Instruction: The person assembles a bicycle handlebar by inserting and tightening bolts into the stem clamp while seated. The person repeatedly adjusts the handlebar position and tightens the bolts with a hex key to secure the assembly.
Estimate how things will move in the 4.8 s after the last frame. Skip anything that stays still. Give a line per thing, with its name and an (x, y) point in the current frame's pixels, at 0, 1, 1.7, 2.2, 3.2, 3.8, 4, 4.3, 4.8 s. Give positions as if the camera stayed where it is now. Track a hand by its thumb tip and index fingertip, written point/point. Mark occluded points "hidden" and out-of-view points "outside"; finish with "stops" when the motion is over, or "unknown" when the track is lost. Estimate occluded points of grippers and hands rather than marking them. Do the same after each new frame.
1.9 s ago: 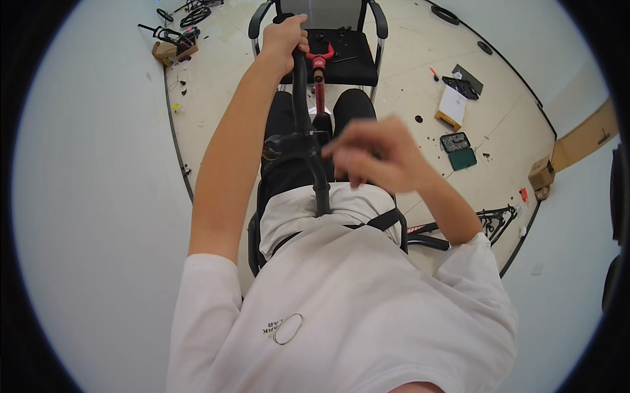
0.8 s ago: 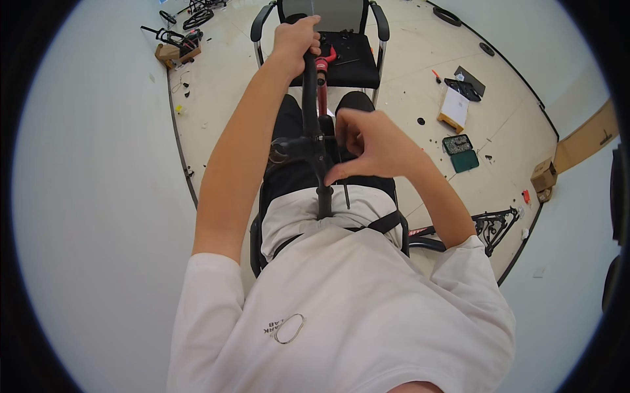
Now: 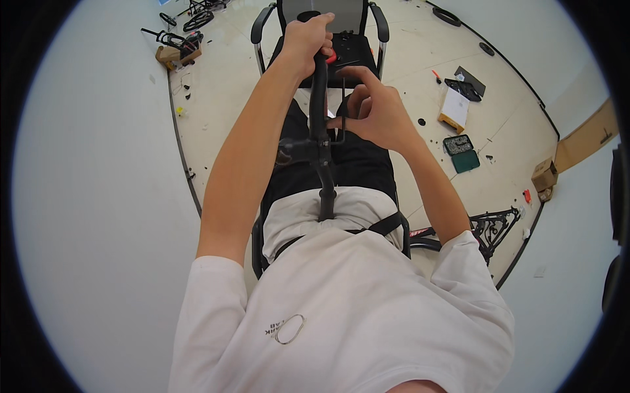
black handlebar with stem: (320, 145) (323, 148) (312, 145) stops
black L-shaped hex key: (344, 113) (350, 116) (341, 174) (339, 158) (356, 160) (344, 176) (343, 178) (338, 185) (343, 193)
left hand: (335, 17)/(321, 27) (341, 15)/(329, 26) (318, 16)/(314, 27) (316, 17)/(311, 29) (317, 19)/(315, 30) (305, 22)/(305, 31) stops
right hand: (334, 120)/(342, 85) (332, 100)/(344, 88) (329, 168)/(326, 125) (333, 147)/(331, 141) (340, 137)/(337, 134) (326, 160)/(328, 154) (325, 161)/(326, 153) (322, 160)/(320, 158) (324, 157)/(320, 166)

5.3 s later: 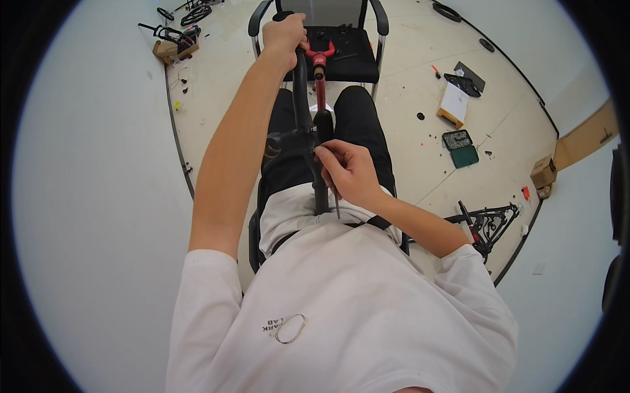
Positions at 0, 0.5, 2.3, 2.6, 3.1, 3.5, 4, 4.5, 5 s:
black handlebar with stem: (306, 138) (306, 132) (317, 135) (322, 136) (319, 136) (307, 133) stops
black L-shaped hex key: (335, 191) (330, 154) (334, 122) (339, 140) (338, 119) (335, 166) (329, 122) (331, 129) (329, 148)
left hand: (302, 15)/(302, 28) (289, 23)/(286, 32) (330, 17)/(330, 27) (337, 18)/(332, 28) (323, 19)/(324, 30) (294, 25)/(296, 35) (308, 20)/(306, 29) (309, 20)/(307, 27) (302, 21)/(302, 30)
right hand: (319, 152)/(316, 163) (324, 153)/(324, 143) (343, 47)/(342, 65) (326, 114)/(339, 129) (331, 79)/(336, 95) (348, 201)/(347, 190) (316, 113)/(314, 80) (324, 116)/(330, 94) (331, 148)/(336, 164)

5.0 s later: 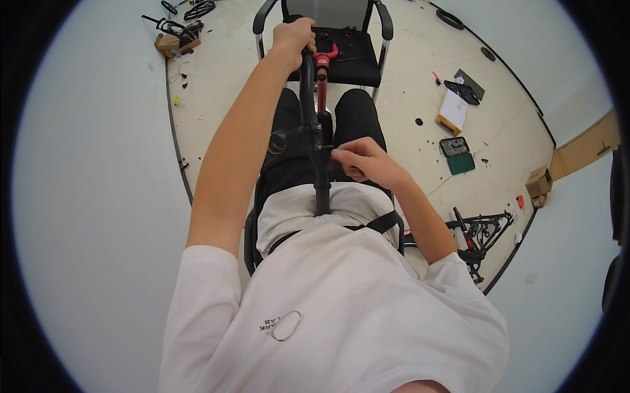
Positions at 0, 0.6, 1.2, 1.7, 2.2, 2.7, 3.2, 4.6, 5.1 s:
black handlebar with stem: (312, 136) (310, 136) (310, 137) (308, 138) (310, 137) (309, 137) (309, 136) (310, 136) (299, 138)
black L-shaped hex key: (333, 151) (335, 170) (331, 126) (332, 162) (331, 118) (330, 126) (330, 129) (355, 117) (339, 110)
left hand: (312, 22)/(311, 30) (310, 24)/(311, 29) (314, 22)/(310, 30) (313, 25)/(312, 30) (315, 23)/(313, 30) (314, 22)/(311, 31) (313, 22)/(311, 30) (320, 21)/(317, 26) (329, 13)/(321, 20)
right hand: (334, 151)/(338, 167) (350, 160)/(331, 161) (349, 149)/(329, 140) (336, 163)/(323, 171) (350, 135)/(330, 133) (343, 140)/(326, 135) (350, 146)/(329, 155) (342, 135)/(342, 136) (330, 121)/(328, 130)

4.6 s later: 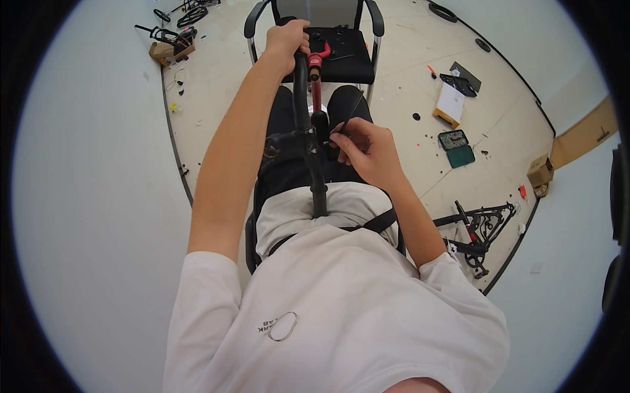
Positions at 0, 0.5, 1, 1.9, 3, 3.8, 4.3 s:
black handlebar with stem: (306, 139) (295, 141) (300, 146) (306, 144) (303, 152) stops
black L-shaped hex key: (348, 118) (332, 112) (327, 112) (328, 98) (340, 105) (336, 134) (335, 111)
left hand: (309, 23)/(306, 28) (317, 14)/(309, 22) (323, 8)/(319, 15) (333, 7)/(329, 12) (329, 6)/(331, 10) (332, 4)/(324, 12) (328, 5)/(321, 12)
right hand: (336, 137)/(337, 137) (323, 123)/(323, 132) (322, 124)/(321, 132) (328, 80)/(328, 90) (341, 89)/(334, 95) (344, 119)/(334, 127) (337, 93)/(330, 101)

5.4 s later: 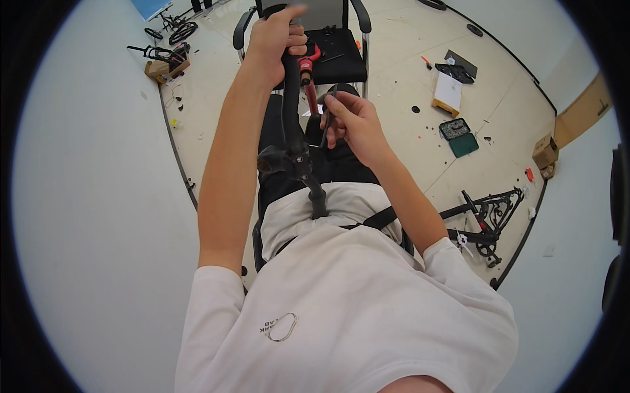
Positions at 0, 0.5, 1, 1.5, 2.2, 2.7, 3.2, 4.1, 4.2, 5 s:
black handlebar with stem: (297, 157) (305, 175) (300, 176) (295, 154) (295, 142) (276, 129) (280, 138) (266, 134) (267, 133) (272, 119)
black L-shaped hex key: (328, 118) (329, 126) (323, 173) (320, 155) (321, 135) (305, 120) hidden hidden hidden hidden
left hand: (304, 8)/(298, 17) (295, 10)/(294, 17) (288, 13)/(289, 16) (295, 11)/(298, 14) (301, 8)/(301, 12) (270, 9)/(264, 17) (268, 32)/(263, 37) (243, 46)/(248, 55) (246, 49)/(250, 59) (265, 135)/(256, 120)
right hand: (330, 99)/(322, 107) (323, 113)/(311, 118) (308, 198)/(319, 181) (295, 172)/(310, 168) (291, 154)/(298, 150) (266, 135)/(276, 136) (263, 151)/(273, 152) (282, 142)/(276, 157) (280, 144)/(276, 156) (281, 132)/(279, 146)

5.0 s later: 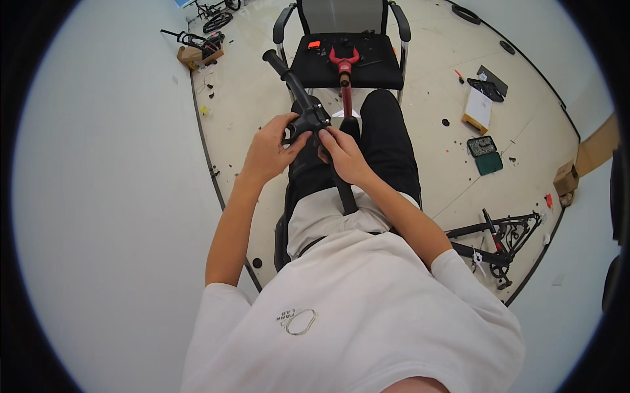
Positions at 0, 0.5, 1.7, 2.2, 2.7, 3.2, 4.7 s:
black handlebar with stem: (314, 118) (314, 132) (332, 150) (336, 140) (337, 145) (346, 152) (343, 156)
left hand: (306, 133)/(298, 117) (307, 151)/(297, 131) (320, 172)/(314, 145) (326, 161)/(317, 140) (333, 170)/(322, 146) (326, 175)/(325, 160) (322, 136)/(323, 133)
right hand: (322, 132)/(318, 145) (321, 151)/(325, 161) (322, 177)/(319, 163) (329, 160)/(326, 172) (349, 147)/(331, 155) (359, 152)/(337, 139) (355, 165)/(332, 146)

